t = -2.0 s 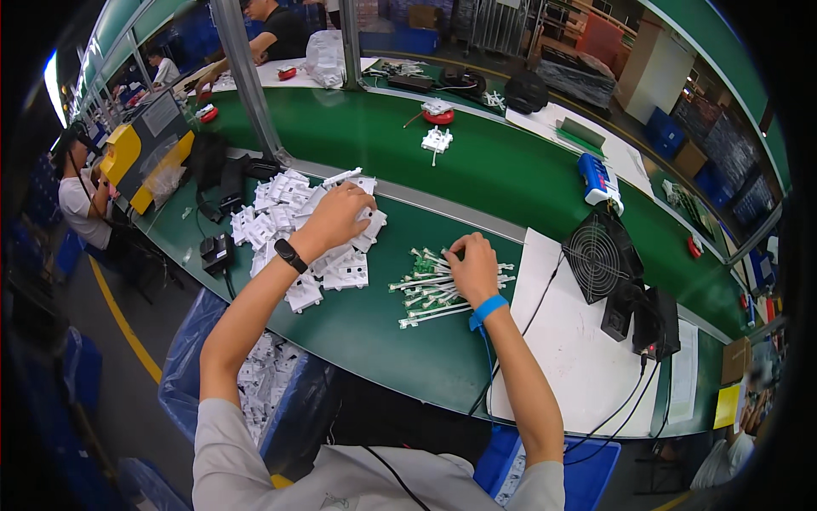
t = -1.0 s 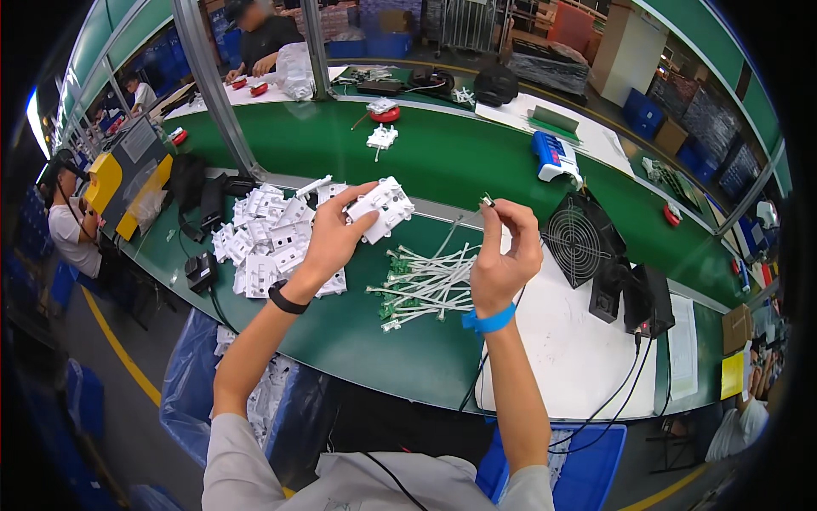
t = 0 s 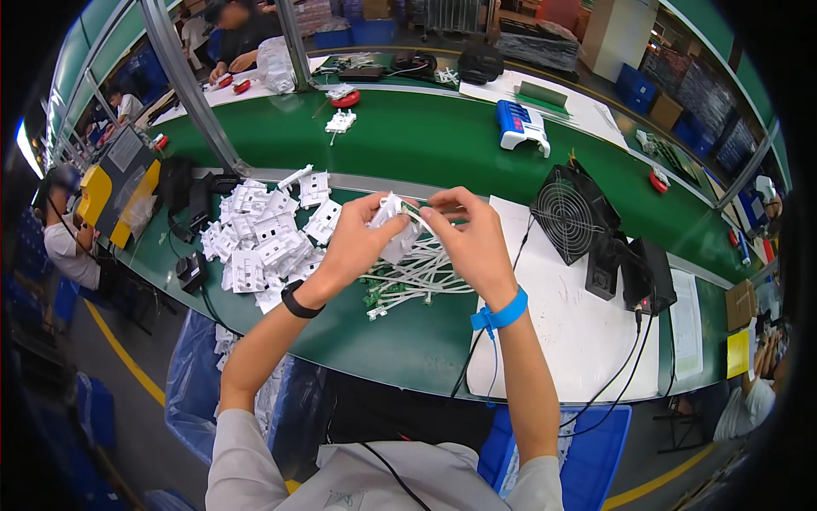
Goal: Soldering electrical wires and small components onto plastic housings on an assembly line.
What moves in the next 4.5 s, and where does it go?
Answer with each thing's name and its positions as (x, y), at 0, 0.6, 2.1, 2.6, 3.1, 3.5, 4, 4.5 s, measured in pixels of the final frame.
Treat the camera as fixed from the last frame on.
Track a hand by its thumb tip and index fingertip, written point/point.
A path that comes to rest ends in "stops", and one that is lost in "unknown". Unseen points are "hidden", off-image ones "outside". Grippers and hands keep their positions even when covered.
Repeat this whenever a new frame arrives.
white plastic housing: (393, 226) (429, 196) (499, 214) (542, 285) (547, 294) (550, 294) (547, 297) (541, 297)
small green circuit board with white wire: (414, 213) (457, 188) (511, 202) (554, 278) (556, 290) (561, 292) (558, 293) (552, 299)
black soldering iron: (631, 259) (631, 259) (631, 259) (631, 259) (640, 263) (639, 269) (657, 289) (612, 310)
left hand: (407, 220)/(413, 210) (435, 182)/(437, 179) (504, 201)/(503, 202) (554, 280)/(548, 259) (552, 294)/(555, 275) (549, 309)/(559, 273) (543, 311)/(553, 284) (535, 314)/(552, 294)
right hand: (425, 212)/(429, 210) (476, 222)/(472, 227) (510, 231)/(511, 223) (608, 277)/(613, 281) (630, 254)/(631, 255) (632, 257)/(632, 258) (656, 277)/(657, 279) (615, 301)/(613, 303)

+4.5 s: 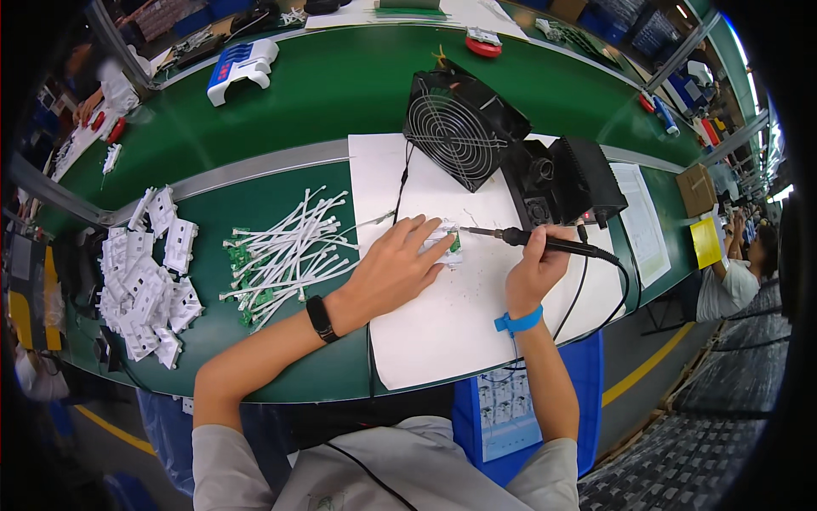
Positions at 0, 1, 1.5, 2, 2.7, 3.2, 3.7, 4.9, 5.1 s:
small green circuit board with white wire: (453, 241) (453, 241) (454, 243) (452, 244) (460, 219) (454, 218) (454, 219) stops
black soldering iron: (536, 240) (537, 247) (543, 257) (539, 253) (531, 252) (514, 247) (528, 254) (571, 257) (598, 243)
left hand: (436, 265)/(451, 236) (434, 264)/(449, 236) (424, 266)/(442, 243) (419, 268)/(441, 241) (449, 275)/(446, 240) stops
right hand: (538, 227)/(537, 229) (541, 236)/(541, 239) (527, 245)/(530, 248) (525, 241)/(525, 246) (521, 240)/(530, 246) (509, 237)/(514, 246) (527, 241)/(529, 250) (578, 239)/(572, 252) (601, 225)/(595, 238)

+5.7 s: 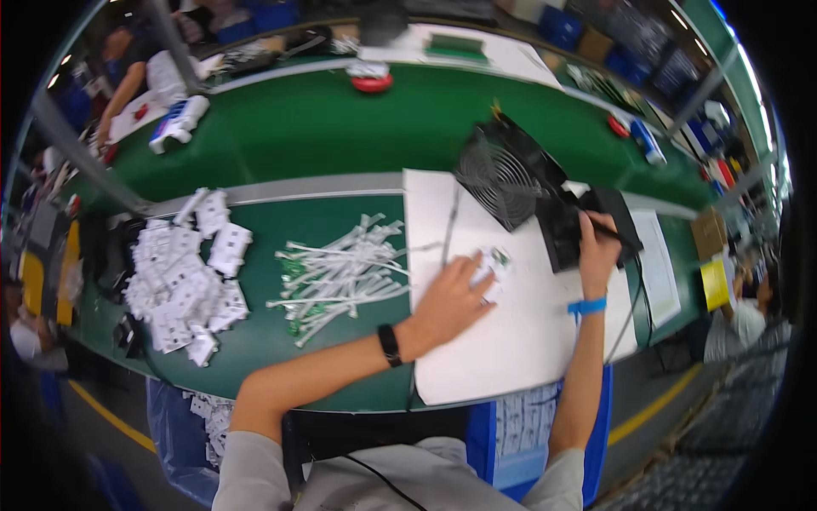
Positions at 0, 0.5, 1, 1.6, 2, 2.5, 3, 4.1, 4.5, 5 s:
white plastic housing: (490, 272) (424, 250) (200, 178) stops
small green circuit board with white wire: (499, 258) (453, 214) (279, 178) (279, 178) (279, 178) (279, 178) (279, 178) (279, 178) hidden hidden
black soldering iron: (596, 226) (602, 234) (602, 234) (602, 234) (602, 234) (602, 234) (602, 234) (602, 234) (602, 234) (613, 240)
white plastic housing: (230, 249) (230, 249) (230, 249) (234, 242) (219, 226) (242, 265) (259, 288) (422, 236) (467, 306) (486, 280)
small green circuit board with white wire: hidden hidden hidden (311, 234) (313, 179) (275, 226) (298, 253) (431, 221) (476, 292) (488, 268)
left hand: (488, 304)/(490, 275) (456, 256)/(452, 225) (259, 187)/(229, 165) (258, 250)/(241, 217) (244, 224)/(242, 197) (263, 235)/(287, 216) (283, 259)/(301, 251) (426, 225)/(421, 206) (469, 298)/(471, 272) (491, 283)/(483, 245)
right hand: (583, 216)/(584, 216) (569, 270)/(575, 286) (439, 315)/(448, 311) (307, 236)/(310, 228) (310, 178)/(320, 179) (283, 226)/(295, 217) (306, 261)/(320, 253) (426, 290)/(427, 249) (575, 241)/(585, 246) (610, 230)/(612, 228)

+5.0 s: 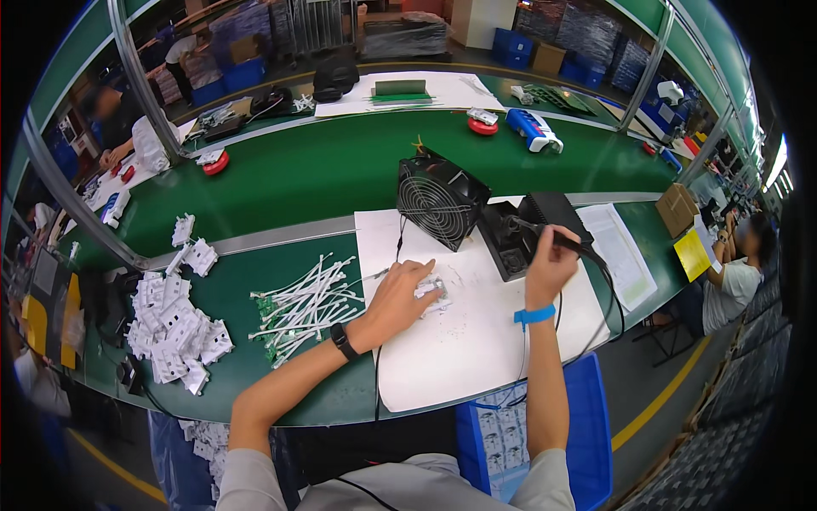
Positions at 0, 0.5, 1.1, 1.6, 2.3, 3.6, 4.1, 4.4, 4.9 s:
black soldering iron: (553, 236) (504, 292) (495, 289) (498, 288) (499, 297) (506, 285) (491, 303) (485, 304) (481, 307)
left hand: (440, 299)/(430, 267) (409, 313)/(422, 285) (409, 314)/(427, 287) (409, 315)/(428, 287) (404, 309)/(427, 287) (407, 311)/(419, 289) (425, 327)/(423, 299) stops
right hand: (547, 228)/(549, 226) (493, 286)/(496, 283) (484, 284)/(488, 283) (489, 284)/(491, 282) (490, 289)/(495, 288) (500, 278)/(500, 277) (478, 297)/(490, 296) (470, 299)/(482, 297) (467, 301)/(478, 299)

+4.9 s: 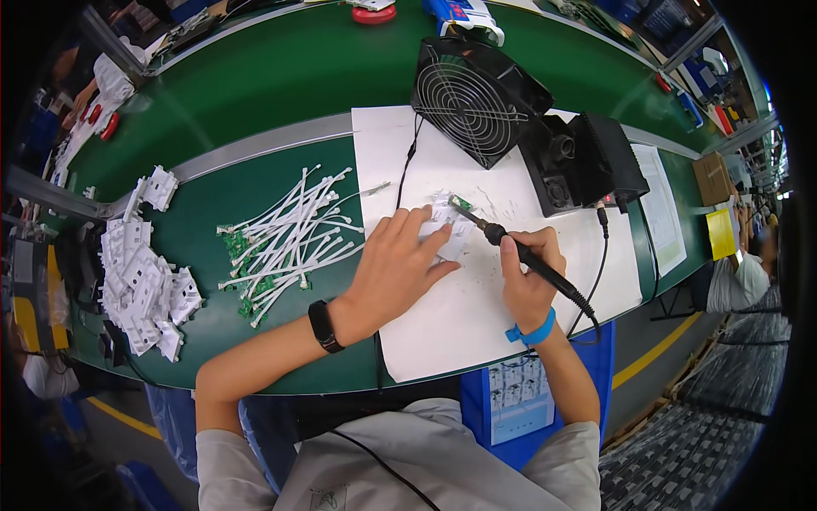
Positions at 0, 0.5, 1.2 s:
black soldering iron: (514, 248) (544, 252) (544, 249)
right hand: (500, 239)/(513, 238) (535, 239)/(544, 244) (538, 234)/(544, 241)

